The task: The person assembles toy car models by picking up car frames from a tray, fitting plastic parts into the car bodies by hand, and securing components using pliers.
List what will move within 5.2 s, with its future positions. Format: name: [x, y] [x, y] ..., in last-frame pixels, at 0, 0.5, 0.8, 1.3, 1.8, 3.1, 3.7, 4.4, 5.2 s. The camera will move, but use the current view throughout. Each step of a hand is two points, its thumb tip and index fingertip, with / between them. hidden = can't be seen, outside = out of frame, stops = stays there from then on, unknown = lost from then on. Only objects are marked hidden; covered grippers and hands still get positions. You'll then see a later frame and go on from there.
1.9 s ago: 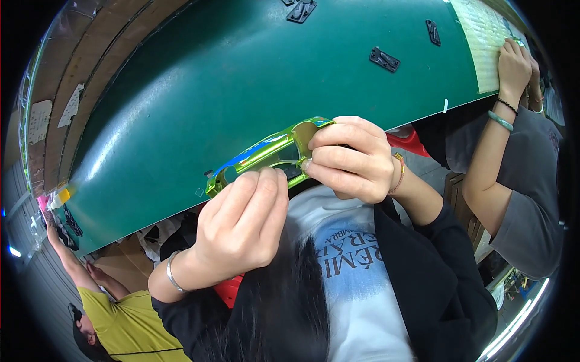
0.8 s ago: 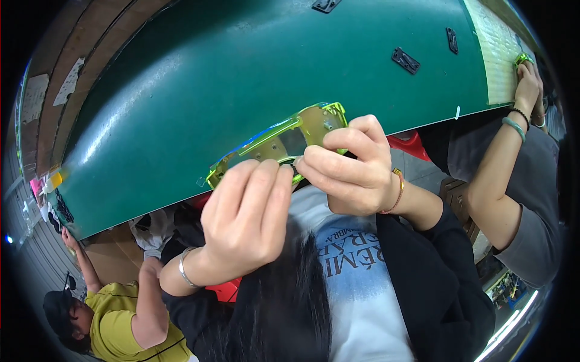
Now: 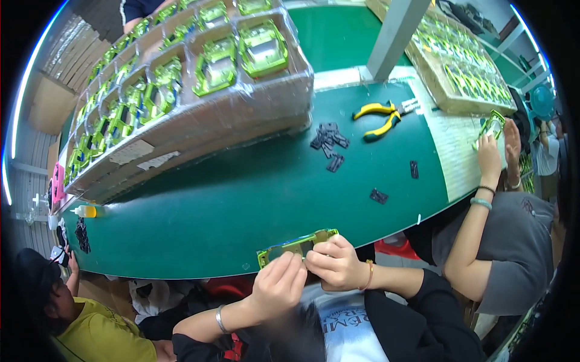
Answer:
green toy car body: [297, 248] [296, 242] [297, 233] [289, 232] [289, 231] [289, 272] [294, 281] [301, 270] [301, 222]
left hand: [299, 275]/[299, 264] [294, 265]/[295, 253] [290, 261]/[295, 245] [286, 255]/[291, 250] [290, 261]/[292, 249] [281, 250]/[284, 240] [285, 253]/[289, 246] [294, 285]/[288, 278] [300, 244]/[303, 239]
right hand: [317, 271]/[308, 263] [312, 264]/[304, 254] [314, 254]/[305, 246] [308, 261]/[299, 251] [304, 254]/[300, 249] [305, 254]/[289, 268] [311, 257]/[293, 275] [313, 298]/[318, 287] [313, 247]/[307, 240]

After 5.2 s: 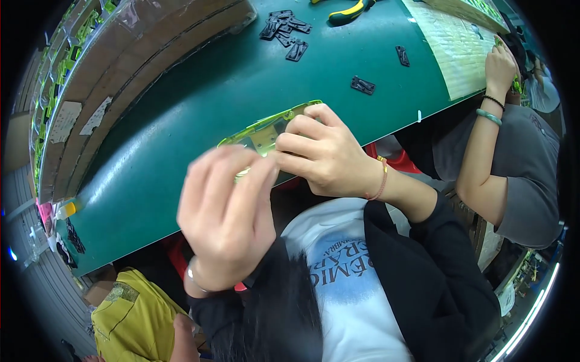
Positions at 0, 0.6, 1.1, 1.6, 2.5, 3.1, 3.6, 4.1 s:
green toy car body: [267, 138] [278, 147] [272, 154] [260, 152] [262, 155] [269, 154] stops
black plastic door panel: [297, 51] [297, 51] [310, 47] hidden hidden hidden hidden hidden
left hand: [267, 164]/[266, 155] [289, 69]/[293, 62] [295, 55]/[304, 46] [241, 153]/[238, 150] [252, 150]/[245, 151] [253, 148]/[250, 152] [254, 141]/[248, 145] [250, 141]/[248, 138]
right hand: [291, 167]/[279, 158] [285, 168]/[281, 153] [297, 136]/[290, 122] [280, 123]/[270, 118] [280, 127]/[274, 125] [275, 137]/[275, 129] [281, 125]/[274, 124] [279, 126]/[273, 125]

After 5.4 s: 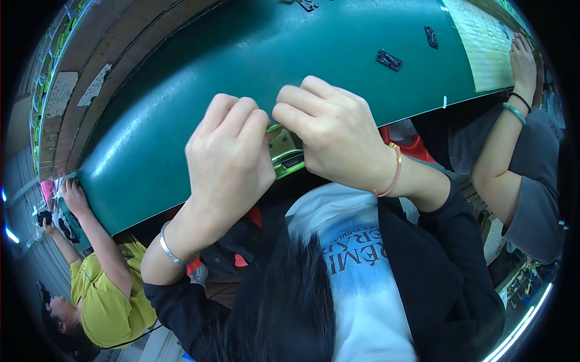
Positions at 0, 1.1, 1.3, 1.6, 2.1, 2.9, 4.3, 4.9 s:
green toy car body: [285, 152] [287, 170] [286, 179] [366, 125] [365, 121] [313, 251] [298, 238] [298, 232]
black plastic door panel: hidden hidden hidden [305, 140] [313, 141] [305, 192] [295, 177] [289, 176]
left hand: [257, 135]/[260, 128] [271, 156]/[264, 126] [278, 164]/[260, 127] [224, 153]/[248, 136] [272, 154]/[278, 146] [309, 192]/[296, 189] [297, 181]/[280, 163] [276, 190]/[261, 171]
right hand: [293, 126]/[289, 121] [308, 136]/[295, 125] [309, 140]/[292, 129] [314, 139]/[302, 169] [336, 127]/[326, 178] [305, 207]/[300, 200] [303, 192]/[302, 182] [307, 186]/[289, 172]

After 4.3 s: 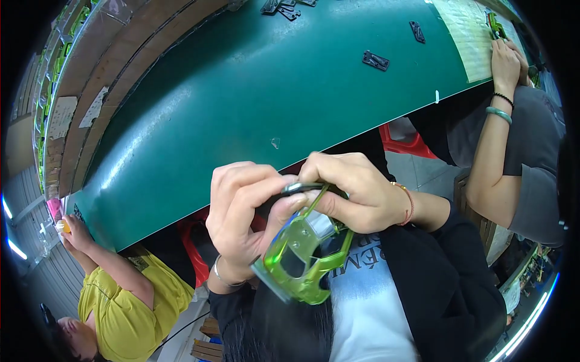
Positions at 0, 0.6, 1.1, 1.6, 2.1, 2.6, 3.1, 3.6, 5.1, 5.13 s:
green toy car body: [305, 246] [305, 241] [301, 203] hidden hidden hidden hidden hidden hidden hidden
green toy car body: hidden hidden hidden hidden hidden hidden [210, 74] [289, 118] [278, 165] [278, 165]
black plastic door panel: [375, 61] [375, 61] [375, 61] [375, 61] [375, 61] [375, 61] [375, 61] [375, 61] [350, 67] [350, 70]
left hand: [302, 192]/[285, 176] [282, 202]/[267, 186] [295, 254]/[300, 237] unknown
right hand: [308, 203]/[307, 192] [312, 196]/[294, 184] [313, 180]/[299, 177] [314, 117]/[302, 97] [307, 119]/[297, 101] [306, 119]/[294, 104] [303, 124]/[333, 32] [317, 134]/[310, 127] [317, 157]/[310, 148] [318, 156]/[311, 148]

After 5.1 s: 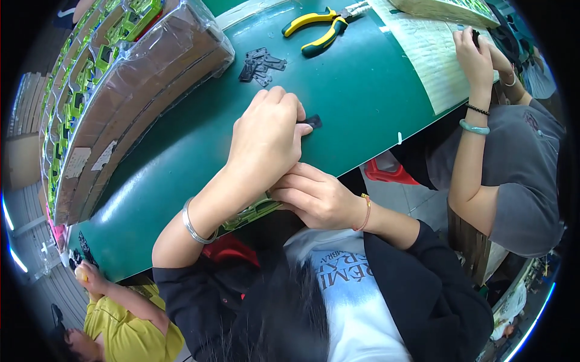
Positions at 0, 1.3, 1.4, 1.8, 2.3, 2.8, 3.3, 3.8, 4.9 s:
green toy car body: [254, 210] [257, 200] [257, 200] [258, 200] [256, 199] [257, 199] [258, 194] [257, 191] [250, 185]
left hand: [302, 127]/[294, 117] [260, 229]/[261, 211] [260, 230]/[261, 212] [262, 233]/[263, 216] [261, 233]/[260, 229] [262, 224]/[258, 215] [257, 221]/[254, 208] [254, 217]/[250, 207] [251, 210]/[249, 195]
right hand: [286, 201]/[279, 195] [295, 204]/[287, 205] [295, 205]/[287, 206] [297, 206]/[288, 206] [293, 213]/[282, 208] [288, 218]/[282, 213] [292, 213]/[274, 205] [284, 214]/[272, 206] [274, 199]/[264, 195]

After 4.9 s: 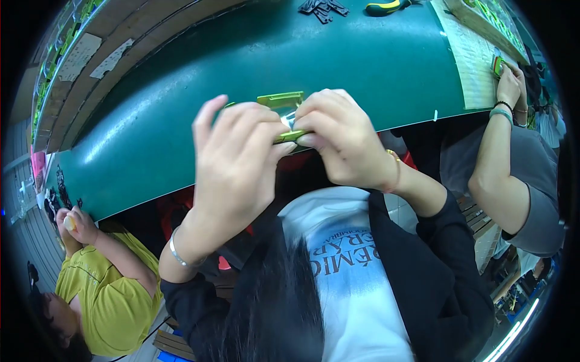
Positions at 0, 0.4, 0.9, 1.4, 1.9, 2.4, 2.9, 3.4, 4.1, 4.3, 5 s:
green toy car body: [283, 116] [275, 170] [281, 173] [285, 156] [277, 101] [283, 104] [287, 102] [285, 148] [284, 172] [283, 176] [288, 206]
left hand: [276, 145]/[280, 126] [266, 135]/[263, 115] [267, 145]/[267, 123] [274, 173]/[277, 136] [266, 134]/[270, 117] [273, 133]/[280, 124] [280, 141]/[281, 132] [276, 123]/[256, 87] [269, 125]/[261, 110] [268, 130]/[264, 116] [277, 171]/[272, 147]
right hand: [306, 139]/[297, 131] [306, 139]/[283, 163] [304, 151]/[283, 172] [301, 179]/[295, 166] [296, 132]/[291, 121] [302, 130]/[293, 122] [305, 130]/[296, 123] [302, 127]/[289, 147] [297, 136]/[271, 158] [300, 142]/[283, 167] [314, 173]/[299, 200]

